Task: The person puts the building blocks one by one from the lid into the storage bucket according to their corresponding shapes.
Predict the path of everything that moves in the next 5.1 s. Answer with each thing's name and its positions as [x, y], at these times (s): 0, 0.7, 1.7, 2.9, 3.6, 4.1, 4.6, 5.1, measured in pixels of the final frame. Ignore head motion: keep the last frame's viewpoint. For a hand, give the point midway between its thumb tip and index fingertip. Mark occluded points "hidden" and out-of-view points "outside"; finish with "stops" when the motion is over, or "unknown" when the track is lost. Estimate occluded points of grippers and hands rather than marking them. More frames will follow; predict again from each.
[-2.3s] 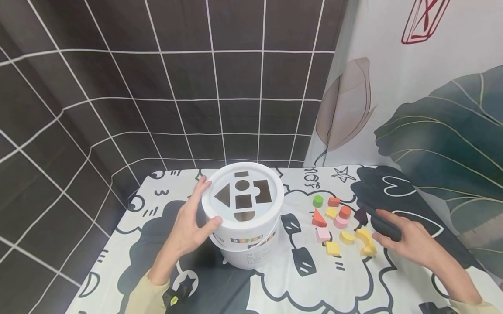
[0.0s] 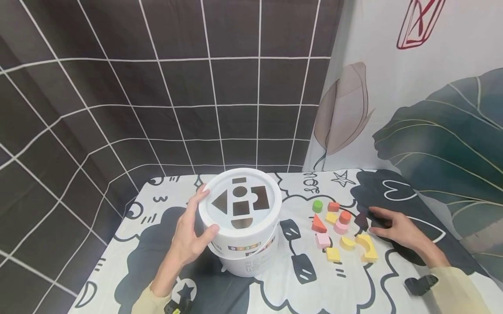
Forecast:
dark purple triangular block: [362, 222] [361, 221] [361, 214] [343, 194] [318, 181] [290, 182] [270, 181] [245, 185]
right hand: [374, 222] [367, 222] [369, 214] [353, 195] [328, 182] [300, 181] [279, 181] [254, 185]

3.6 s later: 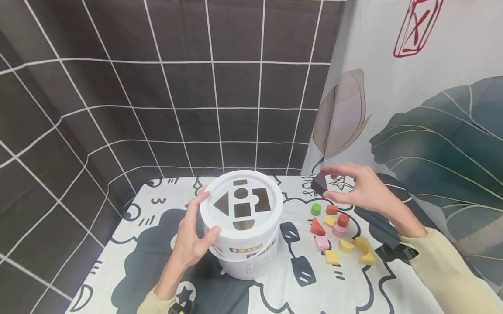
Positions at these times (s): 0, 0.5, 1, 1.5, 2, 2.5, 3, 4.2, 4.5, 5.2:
dark purple triangular block: [319, 183] [292, 183] [273, 182] [249, 186] [233, 190] [224, 196] [221, 200] hidden hidden hidden
right hand: [329, 184] [301, 183] [281, 183] [257, 187] [240, 192] [229, 198] [227, 203] [317, 176] [336, 185] [354, 202]

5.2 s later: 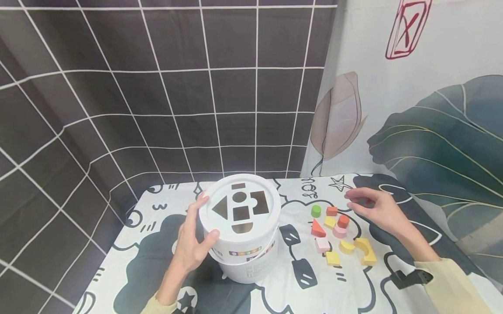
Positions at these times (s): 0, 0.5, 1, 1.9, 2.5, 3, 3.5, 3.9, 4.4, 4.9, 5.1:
orange cylinder block: [343, 222] [343, 222] [343, 222] [343, 222] [343, 222] [343, 222] [344, 221] [345, 219] [348, 214] [346, 211] [344, 209]
right hand: [352, 202] [356, 208] [356, 215] [353, 222] [352, 222] [351, 224] [350, 224] [350, 222] [355, 217] [353, 213] [351, 211]

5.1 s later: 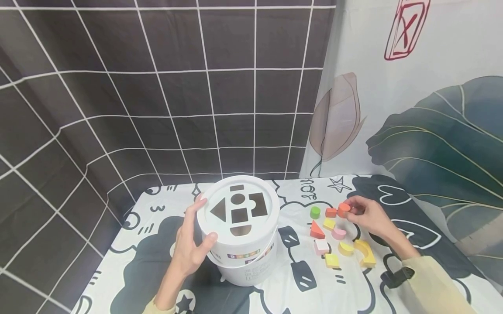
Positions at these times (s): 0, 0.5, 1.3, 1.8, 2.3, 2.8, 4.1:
orange cylinder block: [343, 210] [338, 206] [324, 198] [315, 193] [301, 185] [288, 182] [250, 187]
right hand: [350, 212] [343, 208] [331, 201] [321, 194] [307, 187] [293, 182] [254, 187]

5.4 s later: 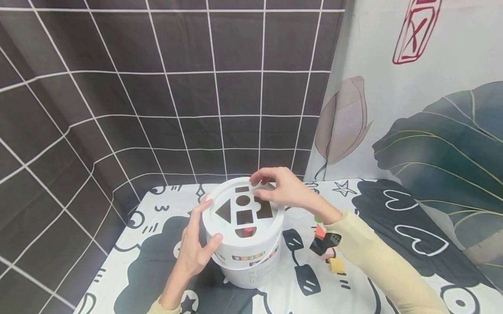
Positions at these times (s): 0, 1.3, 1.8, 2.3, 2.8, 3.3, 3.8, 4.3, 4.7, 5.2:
right hand: [257, 188] [341, 196] [349, 204] [350, 209] [349, 212] [345, 214] stops

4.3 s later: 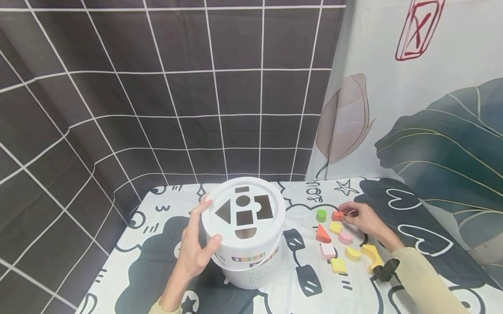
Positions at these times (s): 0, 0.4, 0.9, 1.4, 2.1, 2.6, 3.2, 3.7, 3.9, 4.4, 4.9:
orange rectangular block: [338, 216] [338, 217] [338, 216] [340, 210] [334, 203] [329, 199] [319, 191] [308, 183] [304, 180] [288, 177] [276, 176]
right hand: [345, 217] [346, 218] [347, 217] [348, 211] [343, 204] [338, 199] [329, 191] [319, 183] [313, 179] [297, 176] [284, 176]

